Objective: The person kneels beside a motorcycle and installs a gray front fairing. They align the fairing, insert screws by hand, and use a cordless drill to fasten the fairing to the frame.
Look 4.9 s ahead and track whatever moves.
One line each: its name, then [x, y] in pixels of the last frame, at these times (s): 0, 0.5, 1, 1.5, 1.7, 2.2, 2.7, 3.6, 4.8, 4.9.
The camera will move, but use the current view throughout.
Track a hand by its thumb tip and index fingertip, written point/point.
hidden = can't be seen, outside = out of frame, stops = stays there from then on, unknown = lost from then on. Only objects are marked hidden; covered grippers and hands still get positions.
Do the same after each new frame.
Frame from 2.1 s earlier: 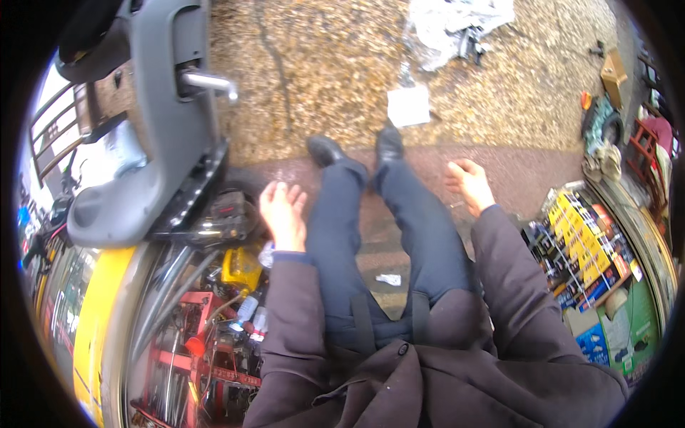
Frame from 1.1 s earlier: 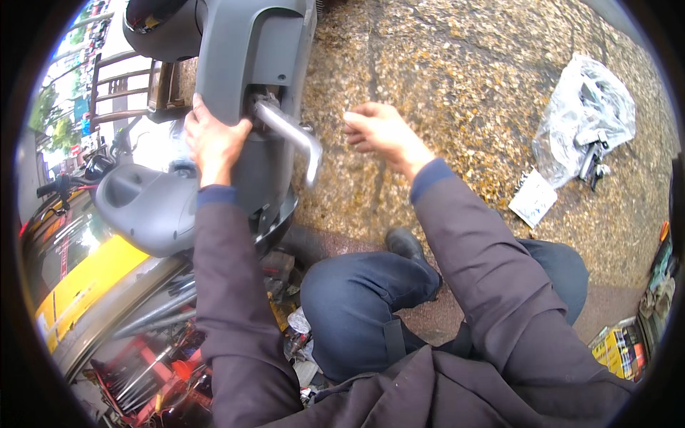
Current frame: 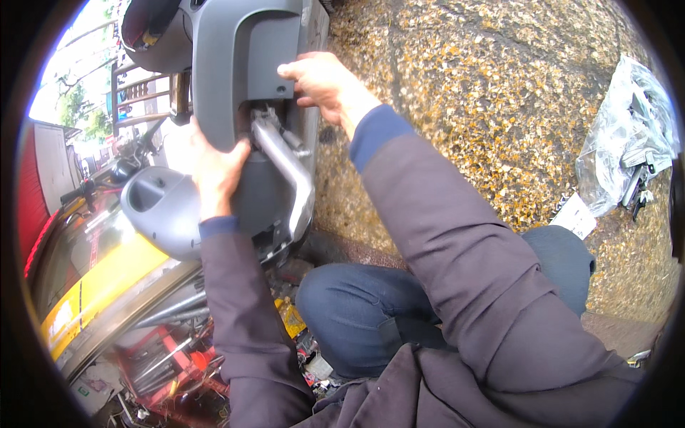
right hand: [275, 71]/[293, 63] [286, 33]/[297, 25] [281, 42]/[289, 25] [288, 39]/[295, 31] [291, 39]/[305, 29] [285, 39]/[302, 29] [288, 39]/[317, 34] [286, 189]/[294, 180] [273, 187]/[281, 169] [269, 189]/[276, 170]

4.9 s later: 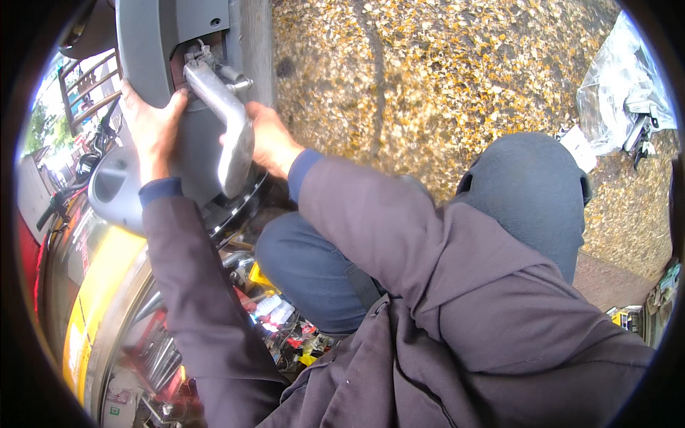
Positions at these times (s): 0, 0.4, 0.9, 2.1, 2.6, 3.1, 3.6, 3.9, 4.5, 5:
gray plastic scooter fairing panel: [148, 66] [150, 65] [160, 70] [164, 67] [167, 65] [179, 64] [159, 64] [162, 60] [168, 45] [150, 54]
left hand: [181, 90]/[122, 82] [185, 92]/[126, 79] [187, 91]/[125, 80] [190, 88]/[128, 77] [194, 82]/[130, 82] [144, 69]/[140, 86] [155, 66]/[148, 85] [150, 64]/[147, 83] [153, 56]/[152, 76] [152, 65]/[149, 83]
right hand: [221, 139]/[228, 116] [228, 142]/[233, 117] [231, 136]/[233, 119] [233, 121]/[239, 96] [228, 131]/[229, 83] [272, 15]/[288, 27] [77, 72]/[95, 62] [91, 55]/[109, 48] unknown

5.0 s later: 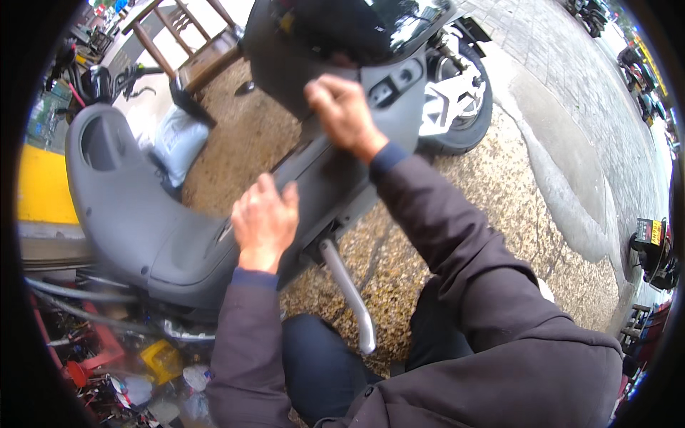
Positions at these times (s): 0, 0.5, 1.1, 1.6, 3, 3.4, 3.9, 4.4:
gray plastic scooter fairing panel: [319, 198] [329, 185] [325, 184] [321, 190] [353, 176] [354, 180] [346, 178] [342, 183]
left hand: [291, 185]/[269, 186] [282, 190]/[266, 188] [285, 188]/[265, 184] [289, 187]/[269, 186] [361, 104]/[317, 114] [360, 105]/[316, 112] [357, 105]/[311, 115] [356, 103]/[313, 108]
right hand: [307, 88]/[316, 105] [314, 68]/[330, 79] [378, 68]/[391, 85] [362, 37]/[364, 61] [371, 80]/[383, 96] [368, 85]/[381, 101] [380, 35]/[379, 68] [404, 63]/[426, 57]

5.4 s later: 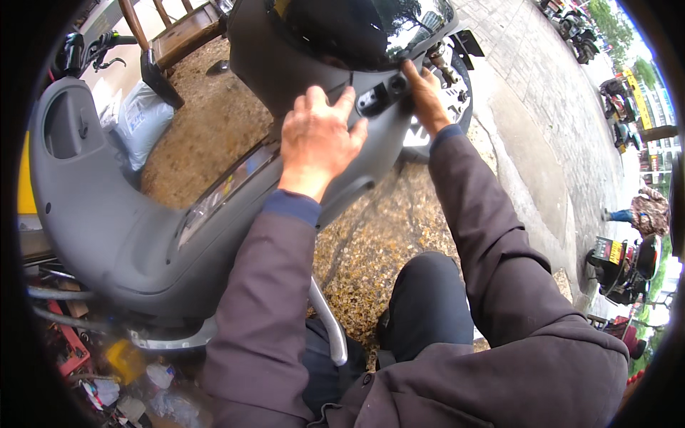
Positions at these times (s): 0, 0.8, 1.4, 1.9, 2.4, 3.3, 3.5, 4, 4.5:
gray plastic scooter fairing panel: [268, 203] [280, 207] [329, 160] [323, 170] [298, 187] [251, 233] [250, 235] [258, 250] [248, 254]
left hand: [358, 123]/[348, 91] [358, 104]/[340, 95] [343, 85]/[354, 80] [365, 99]/[366, 100] [302, 202]/[287, 219] [189, 275]/[168, 313] [186, 281]/[168, 315] [155, 291]/[150, 301] [125, 285]/[128, 276]
right hand: [404, 59]/[401, 64] [395, 61]/[392, 74] [404, 52]/[396, 82] [386, 74]/[388, 82] [345, 122]/[346, 109] [306, 180]/[289, 146] [298, 183]/[288, 147] [205, 276]/[193, 230] [187, 284]/[192, 243]

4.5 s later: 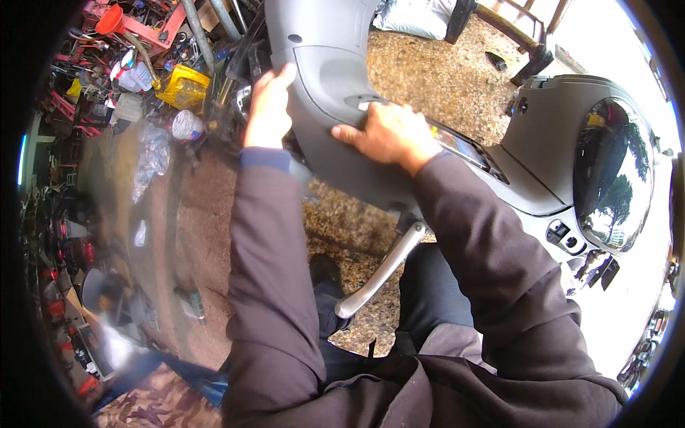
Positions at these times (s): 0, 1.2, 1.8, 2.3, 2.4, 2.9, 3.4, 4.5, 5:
gray plastic scooter fairing panel: [394, 182] [388, 175] [391, 176] [392, 179] [379, 183] [353, 178] [346, 167] [354, 166] [360, 164]
left hand: [290, 62]/[297, 63] [285, 57]/[292, 58] [282, 52]/[291, 60] [286, 52]/[301, 55] [288, 50]/[302, 52] [296, 51]/[308, 58] [303, 62]/[314, 64] [308, 65]/[314, 63] [308, 63]/[313, 60]
right hand: [340, 134]/[374, 121] [337, 131]/[374, 116] [337, 130]/[371, 121] [336, 126]/[369, 110] [314, 117]/[341, 104] [276, 113]/[291, 120] [272, 53]/[287, 70] [285, 24]/[298, 30] [312, 95]/[347, 96]

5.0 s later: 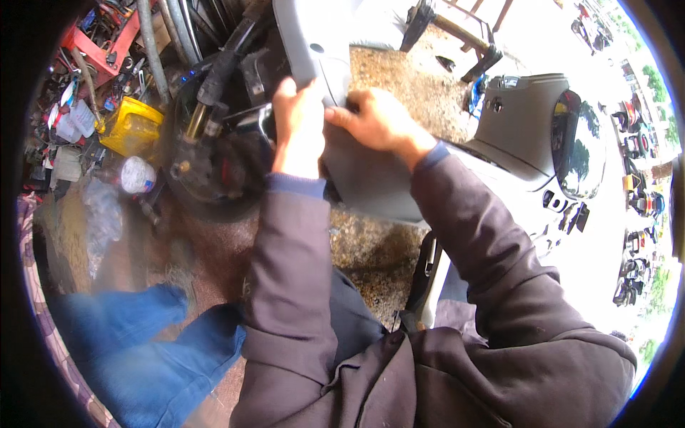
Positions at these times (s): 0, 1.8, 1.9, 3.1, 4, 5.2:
gray plastic scooter fairing panel: [387, 182] [441, 186] [439, 186] [492, 181] [495, 187] [485, 210]
left hand: [319, 78]/[319, 75] [410, 128]/[391, 131] [407, 127]/[388, 131] [492, 173]/[478, 163] [503, 175]/[486, 165] [500, 177]/[488, 156]
right hand: [326, 114]/[352, 114] [470, 181]/[486, 170] [469, 180]/[485, 171] [527, 215]/[528, 213] [521, 220]/[525, 215] [547, 189]/[542, 187]

